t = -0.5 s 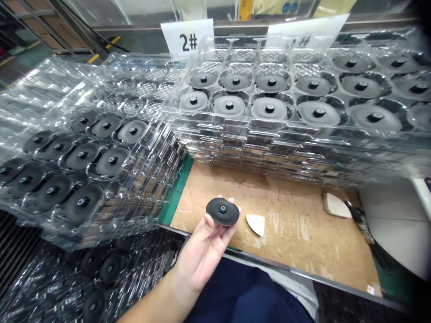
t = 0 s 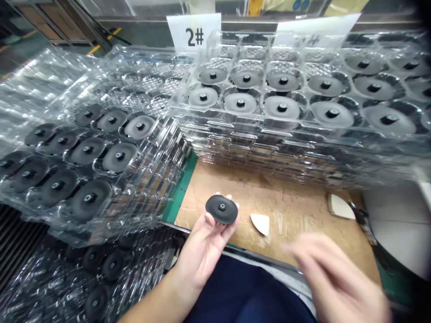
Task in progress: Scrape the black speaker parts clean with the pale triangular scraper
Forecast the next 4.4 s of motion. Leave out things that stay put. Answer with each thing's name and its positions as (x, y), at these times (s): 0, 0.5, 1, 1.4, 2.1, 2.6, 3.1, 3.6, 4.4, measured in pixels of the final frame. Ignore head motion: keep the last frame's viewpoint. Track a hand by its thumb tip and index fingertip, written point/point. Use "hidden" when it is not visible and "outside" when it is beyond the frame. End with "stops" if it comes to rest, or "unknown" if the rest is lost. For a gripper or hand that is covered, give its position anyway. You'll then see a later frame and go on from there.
black oval speaker part: (222, 209) (217, 208) (222, 221) (219, 223) (223, 222) (223, 216) (239, 235) (238, 247) (236, 252)
pale triangular scraper: (261, 223) (264, 217) (238, 221) (233, 229) (244, 222) (256, 206) (246, 218) (259, 270) (255, 221)
left hand: (210, 209)/(213, 193) (208, 210)/(207, 191) (224, 229)/(213, 199) (220, 238)/(210, 200) (225, 234)/(212, 200) (219, 222)/(212, 197) (232, 232)/(233, 205) (237, 264)/(242, 217) (233, 272)/(243, 219)

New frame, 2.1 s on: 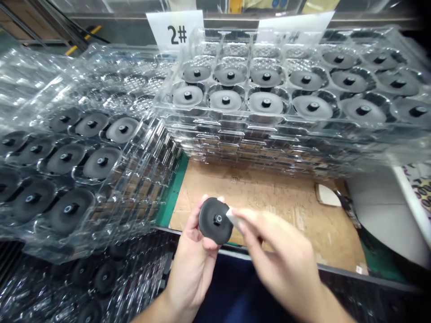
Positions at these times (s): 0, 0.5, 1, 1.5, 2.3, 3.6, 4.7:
black oval speaker part: (215, 221) (215, 216) (232, 232) (230, 245) (228, 250) (219, 225) (228, 256)
pale triangular scraper: (235, 219) (248, 202) (236, 214) (249, 264) (248, 217) (241, 221) (220, 244)
left hand: (218, 233)/(203, 200) (211, 222)/(205, 197) (225, 230)/(226, 203) (228, 262)/(233, 215) (224, 271)/(235, 217) (206, 235)/(217, 206) (239, 250)/(243, 224)
right hand: (241, 242)/(227, 226) (250, 214)/(242, 206) (254, 230)/(244, 208) (256, 265)/(235, 251) (256, 219)/(244, 213) (245, 218)/(236, 212) (248, 257)/(224, 256)

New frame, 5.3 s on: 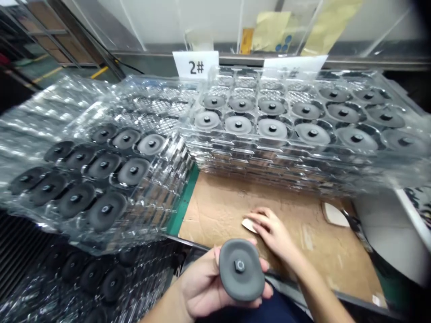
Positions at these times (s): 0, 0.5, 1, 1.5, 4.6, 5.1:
black oval speaker part: (241, 270) (247, 260) (267, 312) outside (312, 240) (209, 236)
left hand: (228, 250)/(255, 245) (250, 290)/(223, 224) outside/(242, 237) outside/(275, 297) (257, 252)/(260, 212) (191, 249)/(211, 213)
right hand: (257, 222)/(249, 217) (269, 239)/(261, 234) outside/(272, 306) outside (299, 241)/(305, 207) (218, 266)/(231, 217)

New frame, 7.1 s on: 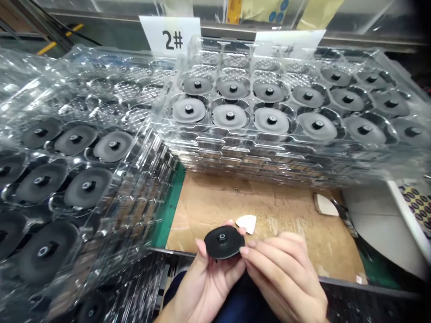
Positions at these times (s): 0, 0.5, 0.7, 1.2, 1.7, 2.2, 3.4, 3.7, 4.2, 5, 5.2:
black oval speaker part: (224, 242) (245, 221) (246, 218) (251, 208) (247, 199) (225, 224) (299, 299) (295, 315) (252, 264) (275, 311) (270, 321)
pale triangular scraper: (247, 223) (247, 223) (247, 223) (247, 223) (247, 223) (252, 216) (269, 314) (268, 271) (268, 237) (264, 263) (252, 244)
left hand: (204, 237)/(230, 224) (226, 216)/(254, 210) (228, 212)/(253, 203) (234, 202)/(257, 197) (240, 196)/(241, 185) (224, 233)/(226, 211) outside/(317, 284) outside/(288, 259) (244, 272)/(248, 234) (285, 319)/(277, 269) outside/(274, 277)
right hand: (249, 259)/(244, 251) (274, 230)/(275, 216) (271, 226)/(266, 217) (273, 212)/(273, 207) (270, 214)/(267, 202) (254, 225)/(245, 212) outside (325, 311)/(288, 300) (273, 247)/(263, 232) outside/(280, 312) (297, 279)/(271, 270)

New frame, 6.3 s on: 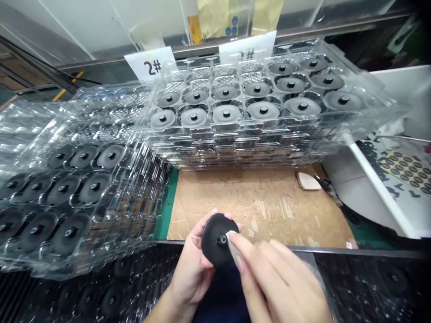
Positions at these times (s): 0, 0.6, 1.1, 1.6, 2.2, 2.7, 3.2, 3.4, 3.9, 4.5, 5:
black oval speaker part: (220, 240) (217, 237) (211, 249) (221, 249) (219, 253) (223, 255) (217, 247) (219, 249) (213, 248) (212, 256) (220, 255)
pale triangular scraper: (234, 246) (271, 223) (203, 226) (228, 221) (251, 217) (249, 223) (247, 227) (207, 242) (238, 265) (228, 248) (220, 234)
left hand: (214, 260)/(216, 214) (218, 250)/(213, 210) (215, 245)/(216, 217) (222, 249)/(225, 221) (225, 258)/(230, 230) (221, 255)/(232, 234) (208, 258)/(222, 223) (216, 250)/(219, 217) (209, 269)/(215, 221) (203, 267)/(217, 225) (222, 261)/(230, 228)
right hand: (241, 257)/(229, 233) (275, 226)/(266, 209) (218, 251)/(200, 234) (227, 234)/(208, 234) (251, 227)/(238, 213) (233, 241)/(213, 240) (250, 229)/(241, 219) (235, 251)/(219, 233) (244, 264)/(225, 253) (248, 233)/(238, 226) (233, 248)/(210, 239)

